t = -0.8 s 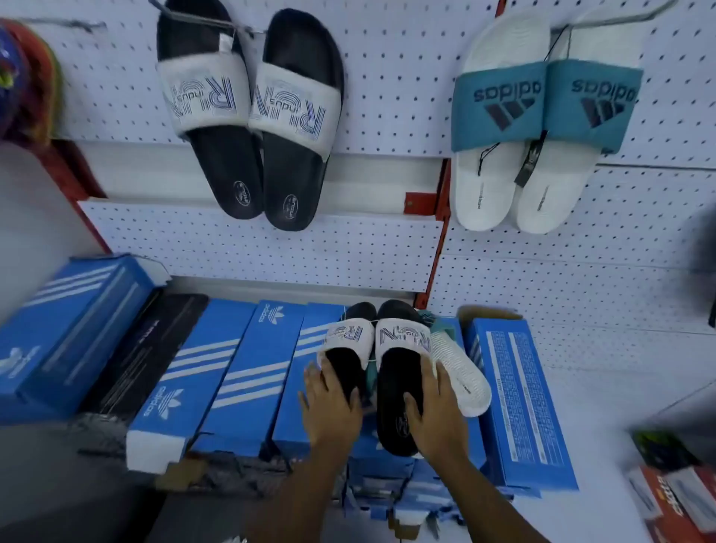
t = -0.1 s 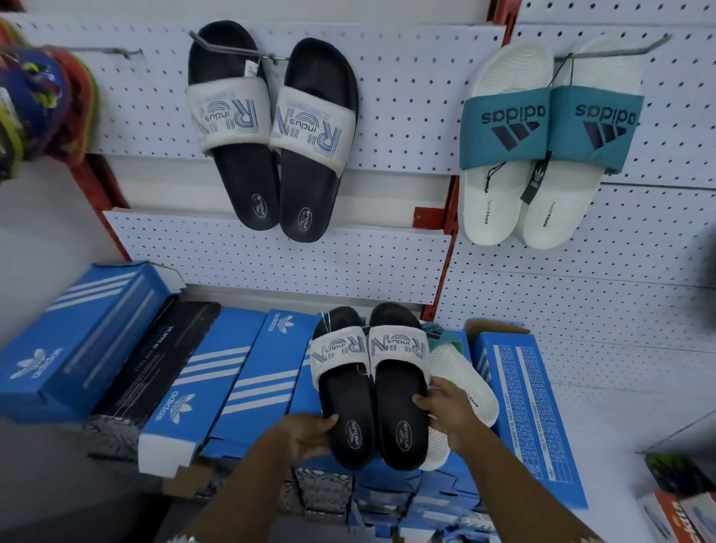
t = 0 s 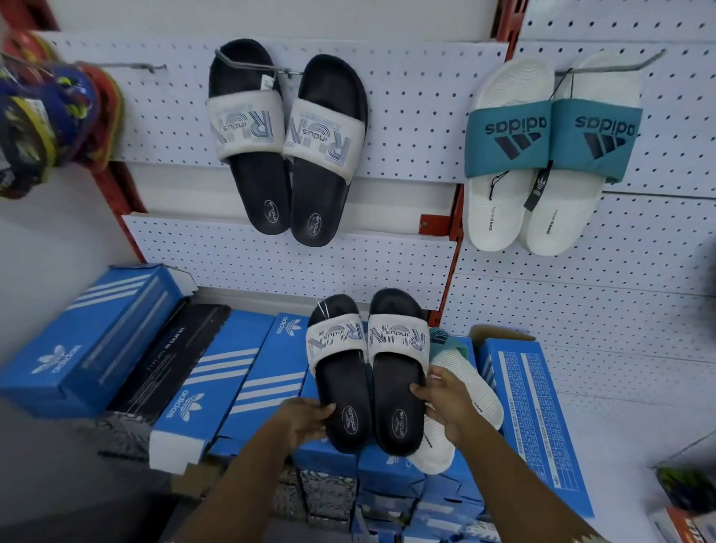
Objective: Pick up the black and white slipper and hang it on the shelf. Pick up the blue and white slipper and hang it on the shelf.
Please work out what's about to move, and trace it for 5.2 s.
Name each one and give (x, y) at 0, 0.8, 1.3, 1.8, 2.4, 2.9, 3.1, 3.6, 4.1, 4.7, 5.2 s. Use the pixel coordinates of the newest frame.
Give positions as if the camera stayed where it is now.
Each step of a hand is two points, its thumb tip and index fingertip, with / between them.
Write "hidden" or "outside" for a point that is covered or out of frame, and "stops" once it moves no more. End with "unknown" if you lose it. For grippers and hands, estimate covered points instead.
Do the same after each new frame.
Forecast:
pair of black slippers with white straps: (369, 367) (251, 141) (263, 170) stops
pair of white Adidas slippers with teal straps: (461, 386) (461, 386) (461, 386) (461, 386) (428, 383) (438, 387) (450, 369) (546, 262) (619, 134) (591, 181) (572, 170)
left hand: (335, 414)/(331, 414) (205, 229)/(184, 211) (217, 240)/(198, 229) (377, 358)/(358, 318) (424, 446)/(404, 434) (414, 445)/(396, 429) (414, 429)/(396, 406) (456, 331)/(447, 297) (504, 229)/(489, 191) (520, 226)/(498, 171) (529, 247)/(511, 193)
right hand: (412, 391)/(417, 373) (331, 174)/(351, 150) (330, 196)/(347, 171) (387, 360)/(394, 319) (474, 408)/(492, 385) (475, 425)/(479, 424) (484, 432)/(488, 418) (550, 347)/(566, 329) (618, 236)/(635, 224) (617, 225)/(678, 189) (562, 231)/(592, 184)

